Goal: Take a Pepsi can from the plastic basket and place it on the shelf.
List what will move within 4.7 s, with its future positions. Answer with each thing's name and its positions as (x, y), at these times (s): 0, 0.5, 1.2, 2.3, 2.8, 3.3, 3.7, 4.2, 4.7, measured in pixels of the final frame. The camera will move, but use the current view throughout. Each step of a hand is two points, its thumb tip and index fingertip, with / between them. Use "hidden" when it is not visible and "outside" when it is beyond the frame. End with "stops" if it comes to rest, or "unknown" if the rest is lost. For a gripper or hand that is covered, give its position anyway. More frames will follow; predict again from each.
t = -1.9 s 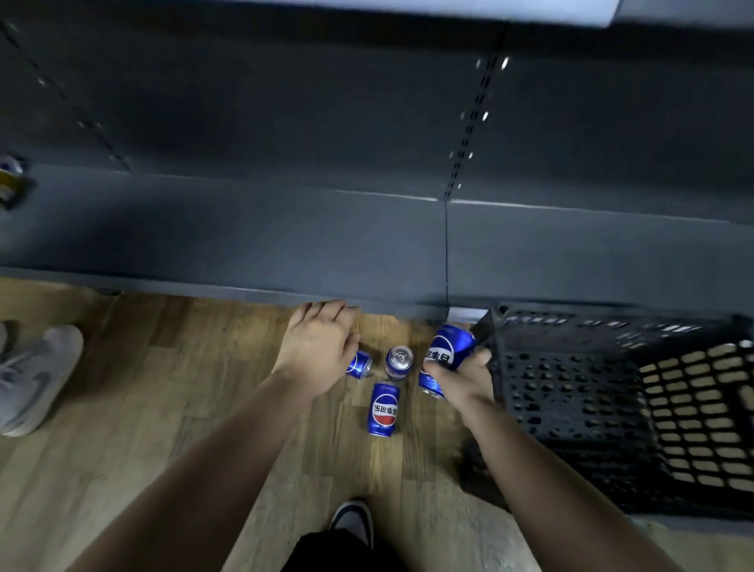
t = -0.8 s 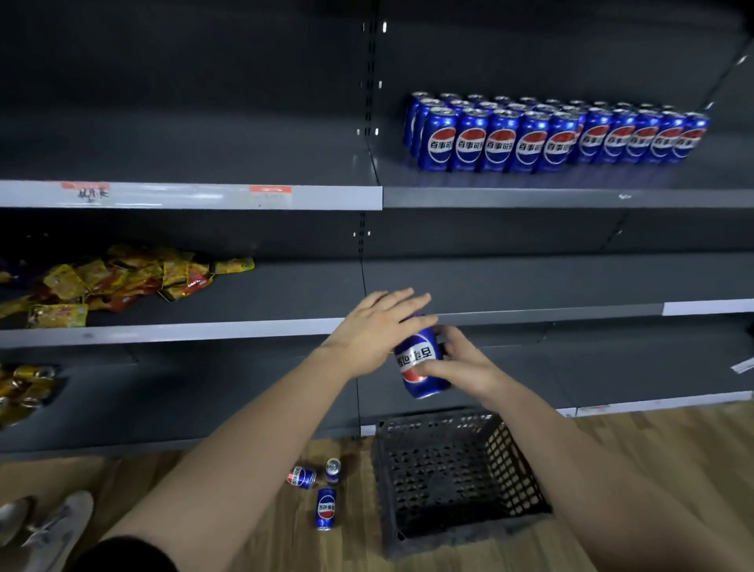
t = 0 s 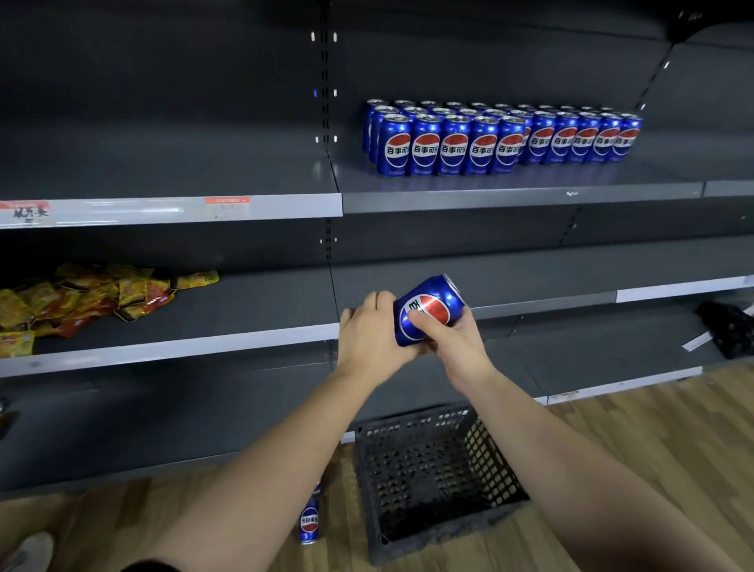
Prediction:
blue Pepsi can: (428, 310) (473, 243) (566, 156) (536, 149) stops
left hand: (434, 345)/(394, 310) (422, 267)/(413, 229) (501, 195)/(485, 172) (494, 179)/(478, 161) (483, 179)/(466, 164) (478, 189)/(462, 172) (415, 199)/(401, 180) (290, 247)/(283, 224) (257, 337)/(249, 321)
right hand: (408, 320)/(421, 301) (457, 254)/(482, 229) (559, 161)/(573, 144) (529, 168)/(546, 143) (525, 165)/(540, 143) (529, 162)/(545, 149) (475, 169)/(484, 154) (341, 233)/(345, 219) (311, 338)/(315, 325)

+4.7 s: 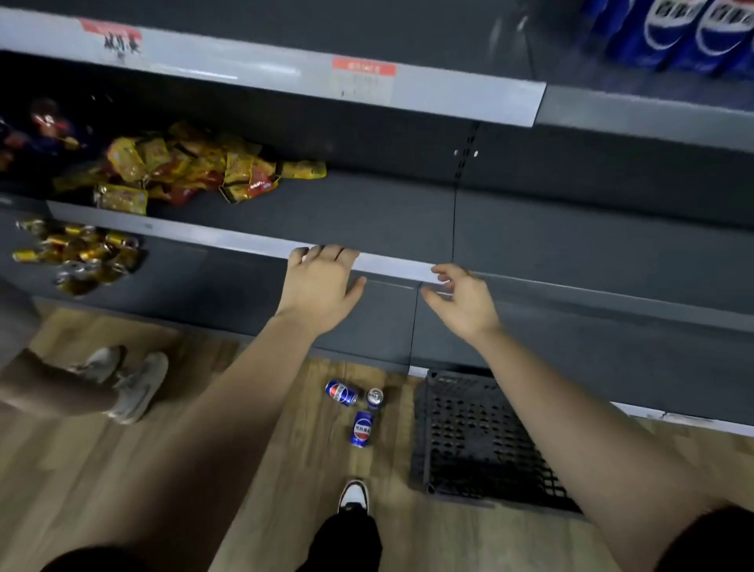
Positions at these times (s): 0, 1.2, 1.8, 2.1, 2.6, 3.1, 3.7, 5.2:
blue Pepsi can: (373, 400) (373, 400) (374, 401) (373, 401) (384, 382) (458, 330) (655, 215) outside
left hand: (361, 275)/(354, 249) (338, 406)/(334, 398) (341, 412)/(335, 406) (345, 415)/(340, 408) (350, 397)/(348, 388) (403, 359)/(402, 338) (639, 272)/(615, 208) outside
right hand: (425, 290)/(432, 272) (371, 413)/(383, 396) (366, 413)/(378, 392) (366, 410)/(377, 393) (378, 389)/(388, 373) (449, 338)/(472, 308) (651, 217)/(680, 158) outside

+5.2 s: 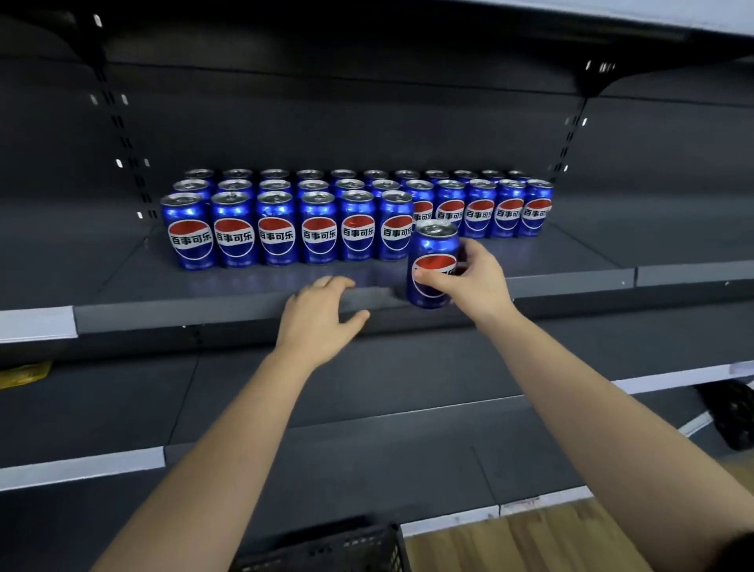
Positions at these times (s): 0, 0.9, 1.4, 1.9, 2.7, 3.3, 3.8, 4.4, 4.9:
blue Pepsi can: (432, 265) (435, 233) (432, 226) (432, 224) (422, 225) stops
left hand: (367, 311)/(352, 281) (347, 299)/(336, 273) (337, 311)/(326, 285) (315, 332)/(306, 309) (165, 495)/(161, 467) outside outside outside outside
right hand: (415, 274)/(437, 249) (423, 241)/(445, 219) (420, 234)/(442, 221) (424, 242)/(441, 229) (279, 454)/(279, 429) (54, 567)/(78, 542) outside outside outside

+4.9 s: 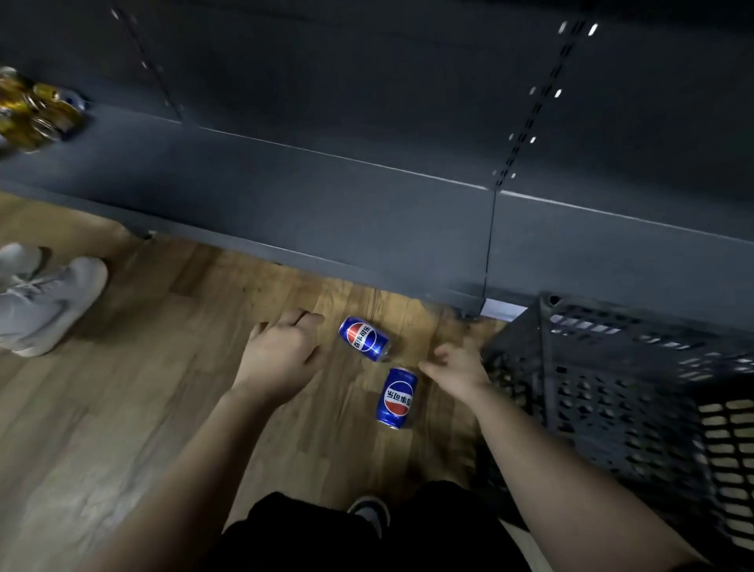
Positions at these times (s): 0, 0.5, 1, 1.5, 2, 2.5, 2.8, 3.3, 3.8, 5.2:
blue Pepsi can: (397, 397) (397, 397) (392, 399) (394, 389) (442, 236) hidden hidden hidden hidden hidden
left hand: (323, 346)/(319, 318) (323, 372)/(319, 345) (327, 381)/(324, 355) (319, 379)/(318, 350) (302, 245)/(311, 205) unknown
right hand: (412, 361)/(430, 354) (402, 385)/(418, 372) (382, 396)/(416, 379) (383, 387)/(412, 375) (415, 238)/(466, 236) unknown

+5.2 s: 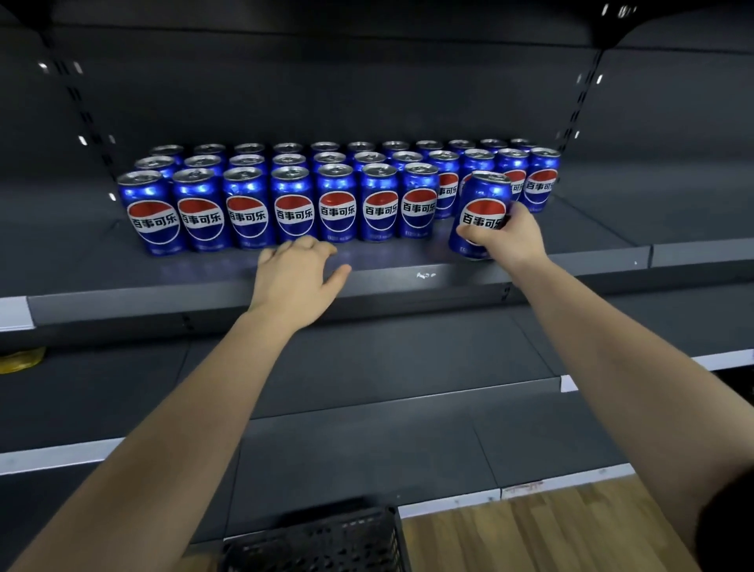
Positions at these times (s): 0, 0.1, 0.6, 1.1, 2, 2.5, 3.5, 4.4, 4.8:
blue Pepsi can: (481, 215) (476, 215) (466, 215) (459, 199) (457, 197) stops
left hand: (345, 264)/(331, 248) (344, 263)/(330, 247) (345, 263)/(329, 247) (339, 273)/(325, 260) (324, 277)/(316, 263) (218, 318)/(225, 303) outside outside outside
right hand: (458, 230)/(488, 210) (455, 231)/(483, 212) (439, 238)/(485, 203) (436, 224)/(472, 200) (448, 225)/(474, 212) (335, 309)/(346, 287) (64, 548)/(90, 519) outside outside

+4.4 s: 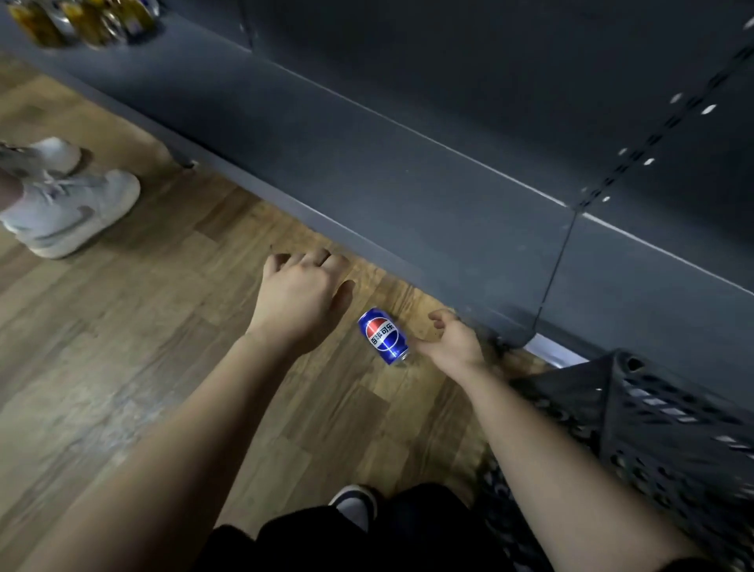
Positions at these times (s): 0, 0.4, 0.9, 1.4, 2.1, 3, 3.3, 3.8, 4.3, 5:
blue Pepsi can: (383, 335) (382, 334) (381, 331) (413, 313) hidden hidden hidden hidden hidden hidden
left hand: (346, 284)/(337, 272) (337, 319)/(326, 306) (337, 324)/(327, 312) (344, 315)/(333, 296) unknown
right hand: (405, 343)/(429, 318) (385, 362)/(403, 339) (377, 358)/(398, 334) (403, 342)/(427, 326) unknown

